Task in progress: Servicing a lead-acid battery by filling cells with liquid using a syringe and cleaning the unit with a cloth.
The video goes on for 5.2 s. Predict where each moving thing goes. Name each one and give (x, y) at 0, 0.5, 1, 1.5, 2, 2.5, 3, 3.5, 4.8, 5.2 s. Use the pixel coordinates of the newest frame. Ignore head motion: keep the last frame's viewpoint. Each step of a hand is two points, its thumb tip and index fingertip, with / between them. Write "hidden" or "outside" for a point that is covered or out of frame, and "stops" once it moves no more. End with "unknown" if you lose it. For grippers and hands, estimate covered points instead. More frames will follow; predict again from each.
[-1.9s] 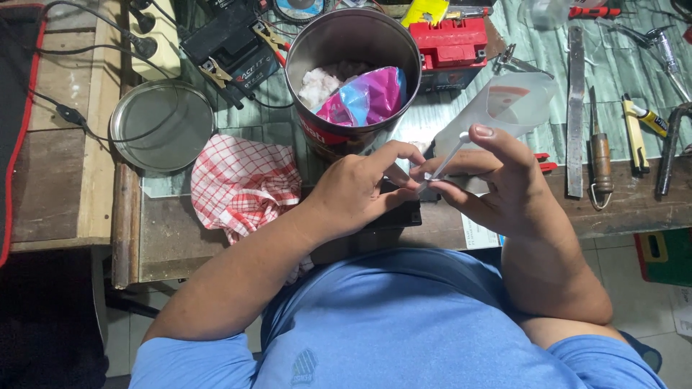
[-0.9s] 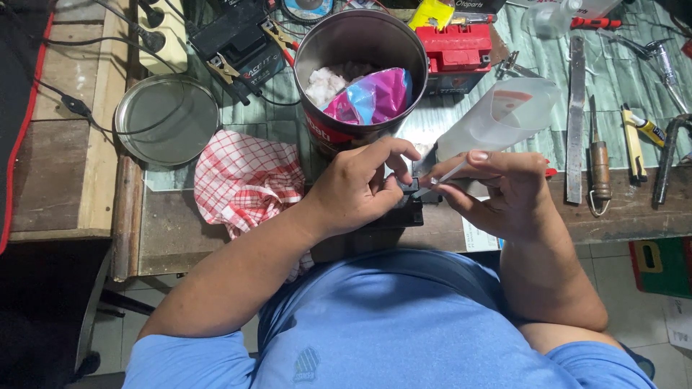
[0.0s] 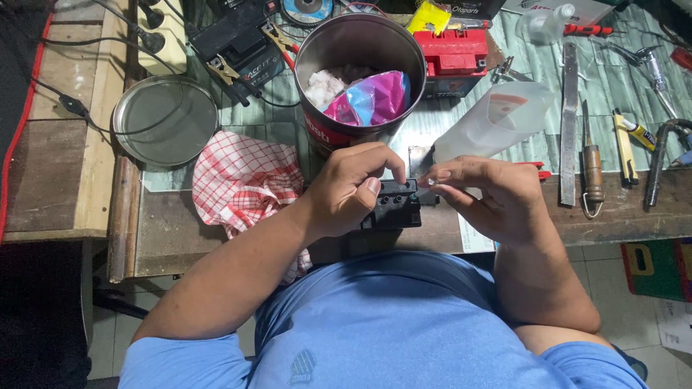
clear plastic syringe: (430, 183) (457, 175) (459, 174) (427, 182) (429, 184) (412, 185) (414, 181) (415, 183) (420, 172) (424, 171)
left hand: (377, 184)/(405, 177) (361, 181)/(370, 193) (350, 177)/(360, 195) (369, 184)/(364, 198) (378, 186)/(373, 200) (391, 177)/(381, 194) (409, 192)/(419, 187) (405, 188)/(415, 185) (403, 196)/(411, 185) (402, 194)/(412, 186)
right hand: (439, 188)/(438, 175) (476, 181)/(503, 156) (480, 174)/(508, 153) (437, 186)/(454, 162) (438, 188)/(456, 166) (415, 192)/(418, 180) (415, 183)/(418, 182) (415, 180)/(419, 178) (420, 186)/(445, 156) (434, 177)/(463, 140)

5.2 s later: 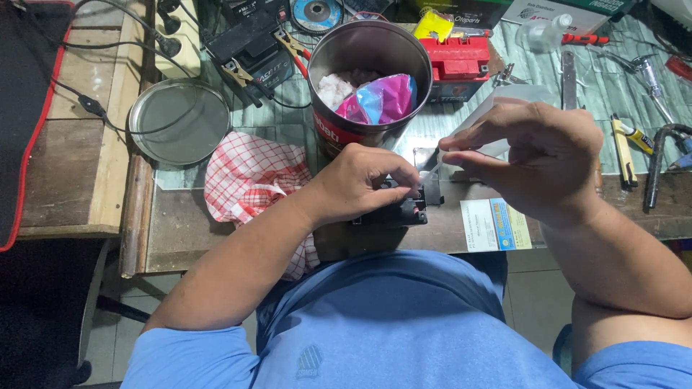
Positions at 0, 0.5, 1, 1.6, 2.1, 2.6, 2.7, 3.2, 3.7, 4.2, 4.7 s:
clear plastic syringe: (432, 168) (436, 166) (440, 166) (425, 177) (423, 177) (437, 174) (437, 173) (425, 175) (410, 180) (408, 183) (405, 184)
left hand: (410, 192)/(419, 183) (411, 194)/(418, 186) (411, 193)/(418, 183) (415, 188)/(421, 184) (415, 186)/(423, 181) (403, 182)/(418, 177) (359, 159)/(413, 177) (356, 155)/(417, 160) (364, 158)/(414, 164) (390, 192)/(413, 169) (398, 190)/(409, 184)
right hand: (443, 172)/(470, 136) (449, 164)/(481, 123) (454, 161)/(481, 131) (425, 185)/(458, 139) (423, 178)/(427, 168) (444, 176)/(463, 157) (442, 173)/(466, 150) (432, 175)/(452, 156) (408, 185)/(411, 169) (404, 193)/(404, 178) (411, 184)/(412, 178)

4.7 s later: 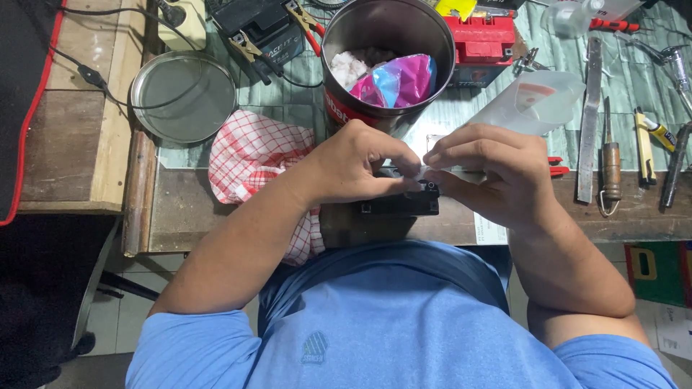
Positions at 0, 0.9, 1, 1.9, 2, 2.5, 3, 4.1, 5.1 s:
clear plastic syringe: (422, 173) (430, 165) (432, 165) (427, 165) (426, 167) (423, 168) (446, 156) (419, 164) (411, 171)
left hand: (412, 178)/(425, 173) (411, 184)/(416, 180) (411, 185)/(416, 179) (414, 184)/(415, 177) (411, 176)/(422, 174) (406, 176)/(421, 174) (393, 157)/(428, 160) (394, 154)/(424, 161) (382, 172)/(403, 160)
right hand: (428, 173)/(431, 166) (433, 173)/(467, 143) (438, 170)/(472, 140) (419, 186)/(454, 139) (437, 175)/(460, 141) (433, 179)/(444, 146) (440, 171)/(466, 128) (415, 181)/(438, 133) (415, 181)/(419, 132)

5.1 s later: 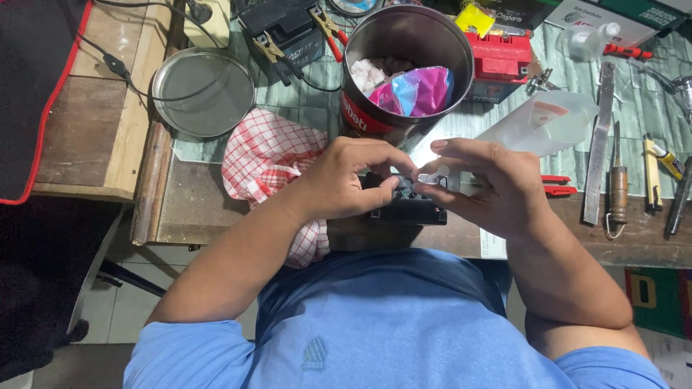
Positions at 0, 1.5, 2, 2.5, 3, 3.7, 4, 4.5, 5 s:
clear plastic syringe: (425, 179) (424, 179) (420, 178) (424, 178) (430, 175) (428, 174) (431, 172) (443, 164) (430, 169)
left hand: (395, 178)/(417, 168) (403, 192)/(417, 178) stops
right hand: (427, 190)/(435, 142) (436, 179)/(443, 158) (430, 178)/(434, 156) (439, 172)/(446, 155) (443, 175)/(452, 160) (444, 171)/(449, 158) (439, 173)/(454, 151) (457, 149)/(487, 130) (430, 189)/(465, 144)

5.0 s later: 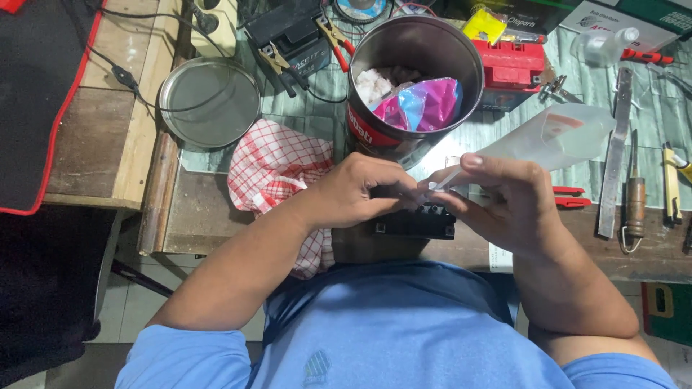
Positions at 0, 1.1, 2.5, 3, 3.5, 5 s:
clear plastic syringe: (437, 185) (437, 187) (468, 177) (443, 195) (424, 189) (414, 196)
left hand: (407, 207)/(424, 194) (415, 208)/(422, 201) (393, 173)/(406, 180) (401, 181)/(407, 186) (388, 178)/(407, 184) (387, 179)/(405, 184)
right hand: (437, 205)/(473, 162) (439, 198)/(441, 162) (464, 174)/(469, 155) (450, 197)/(452, 173) (428, 192)/(425, 172) (409, 196)/(395, 184)

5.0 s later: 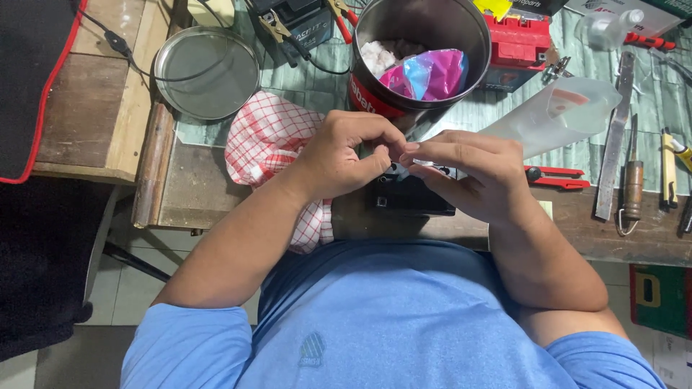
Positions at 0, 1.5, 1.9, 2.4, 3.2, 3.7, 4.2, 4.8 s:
clear plastic syringe: (417, 163) (422, 152) (421, 156) (416, 162) (405, 165) (405, 157) (432, 153) (391, 159)
left hand: (390, 147)/(408, 153) (409, 189)/(402, 179) (400, 186)/(402, 178) (404, 184)/(403, 176) (391, 168)/(407, 162) (397, 152)/(407, 144) (402, 152)/(403, 139) (386, 128)/(379, 151)
right hand: (412, 165)/(399, 150) (423, 150)/(458, 118) (497, 111)/(521, 101) (418, 183)/(428, 121) (416, 165)/(399, 154) (416, 168)/(402, 159) (440, 155)/(452, 129) (400, 165)/(387, 156)

